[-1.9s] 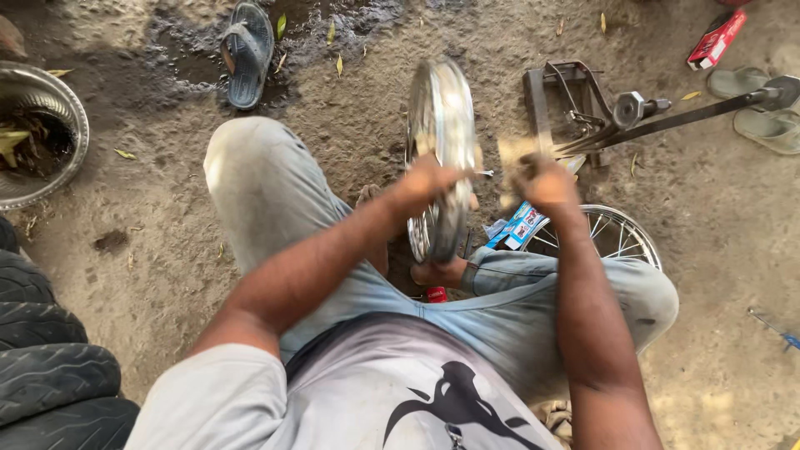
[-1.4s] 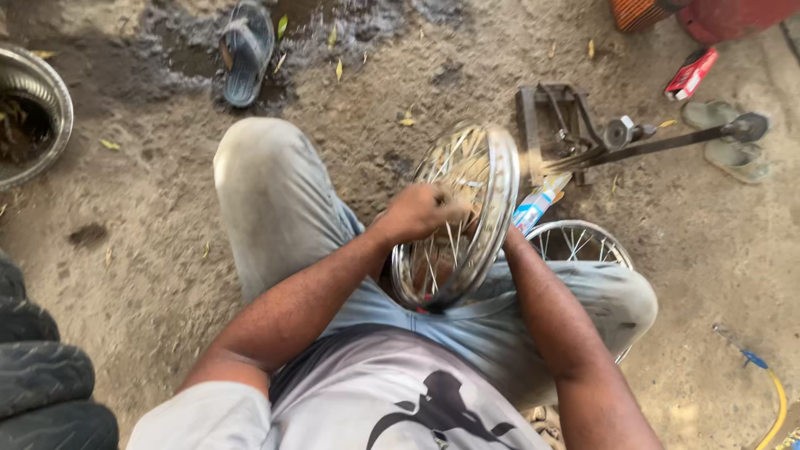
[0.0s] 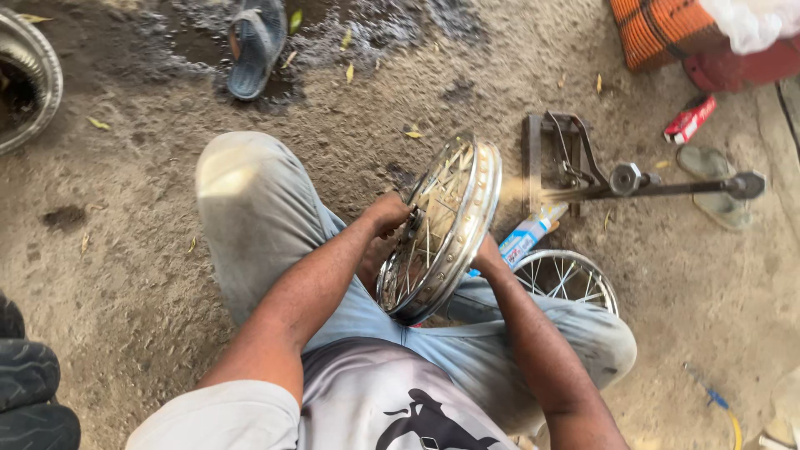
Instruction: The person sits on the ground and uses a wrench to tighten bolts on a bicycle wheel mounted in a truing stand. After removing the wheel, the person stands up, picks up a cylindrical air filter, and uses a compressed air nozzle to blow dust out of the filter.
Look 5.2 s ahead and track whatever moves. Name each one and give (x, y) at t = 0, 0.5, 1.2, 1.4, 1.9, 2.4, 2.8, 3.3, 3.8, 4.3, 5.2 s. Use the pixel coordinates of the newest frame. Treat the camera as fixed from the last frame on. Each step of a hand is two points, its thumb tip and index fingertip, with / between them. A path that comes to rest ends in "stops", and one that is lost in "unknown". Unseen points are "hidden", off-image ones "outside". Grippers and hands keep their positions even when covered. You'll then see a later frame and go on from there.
chrome spoked wheel with dusty hub: (440, 229) (453, 228) (456, 235) (451, 236) (449, 231) (446, 219) (446, 219) (443, 220) stops
left hand: (414, 208)/(406, 219) (438, 200)/(428, 205) (430, 201)/(408, 219) (423, 200)/(413, 209) (425, 200)/(413, 214) (439, 183)/(417, 206) (432, 190)/(424, 202) stops
right hand: (445, 238)/(447, 223) (447, 226)/(447, 217) (474, 223)/(467, 223) (455, 234)/(464, 225) (453, 236)/(462, 221) (451, 230)/(458, 227) (460, 230)/(466, 229) (448, 232)/(453, 229) (450, 247)/(457, 233) (455, 233)/(459, 232) (454, 237)/(455, 229)

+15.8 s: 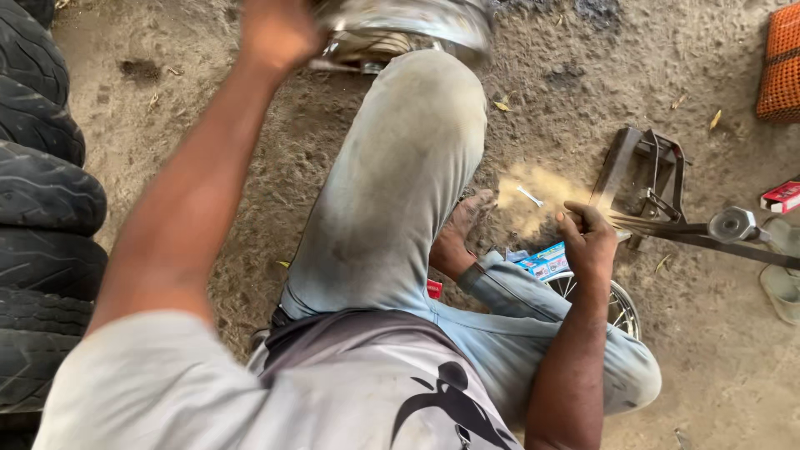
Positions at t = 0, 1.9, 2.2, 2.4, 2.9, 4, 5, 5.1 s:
chrome spoked wheel with dusty hub: (400, 27) hidden hidden hidden hidden hidden outside outside
right hand: (558, 216)/(569, 206) (538, 200)/(545, 189) (598, 190)/(613, 178) (430, 193)/(435, 184) (493, 297)/(498, 301) (449, 254)/(450, 271) outside/(764, 421) outside

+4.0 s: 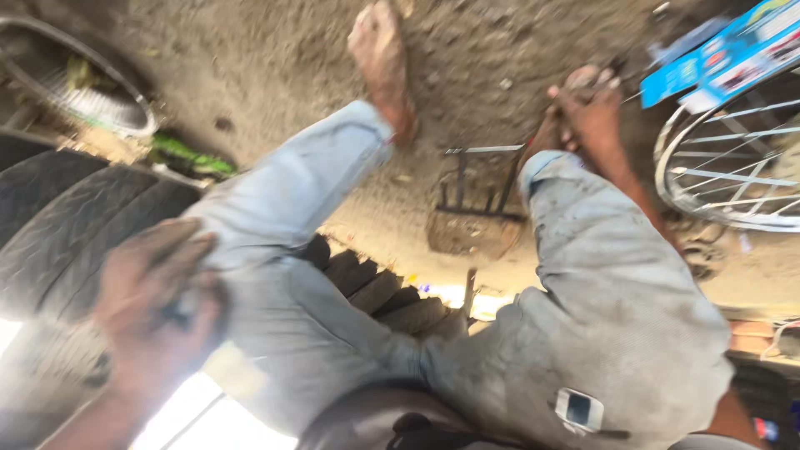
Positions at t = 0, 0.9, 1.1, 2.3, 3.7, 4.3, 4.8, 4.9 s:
left hand: (208, 272)/(206, 249) (389, 383)/(372, 329) outside unknown
right hand: (549, 84)/(563, 101) outside outside outside outside outside unknown

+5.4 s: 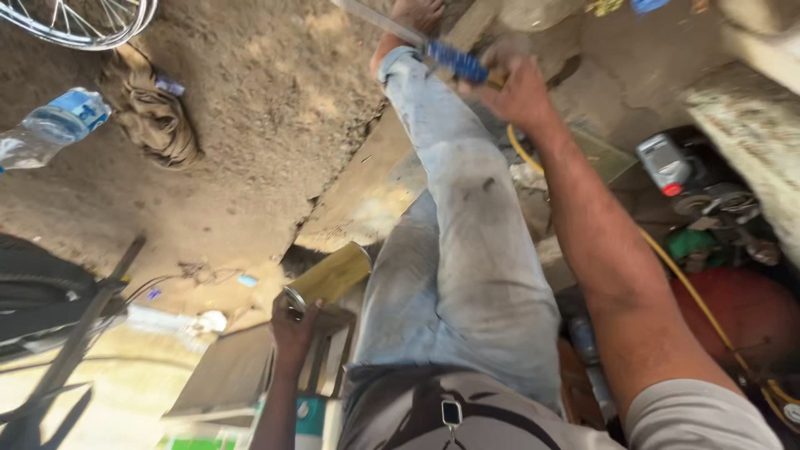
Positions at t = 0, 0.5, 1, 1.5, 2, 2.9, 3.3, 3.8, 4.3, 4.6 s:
yellow cylindrical air filter: (329, 279) (374, 329) (578, 365) (618, 376) (594, 387) (550, 337) (478, 333) (444, 327) (492, 332) (491, 329)
blue air nozzle with yellow hose: (450, 58) outside (560, 368) (548, 351) (505, 350) (592, 400) (543, 414) (533, 436) (539, 438) (540, 449)
left hand: (319, 300)/(299, 286) (334, 376)/(331, 329) (581, 381)/(580, 348) (652, 380)/(655, 360) (627, 403)/(620, 365) (567, 344)/(545, 313) (456, 349)/(449, 311) (414, 345)/(402, 303) (467, 346)/(454, 300) (472, 343)/(455, 300)
right hand: (461, 87)/(490, 66) (550, 393)/(559, 378) (561, 392)/(561, 376) (636, 348)/(623, 345) (625, 328)/(614, 325) (573, 355)/(577, 345) (540, 349)/(543, 338) (537, 361)/(538, 344) (533, 361)/(540, 349) (535, 371)/(540, 359)

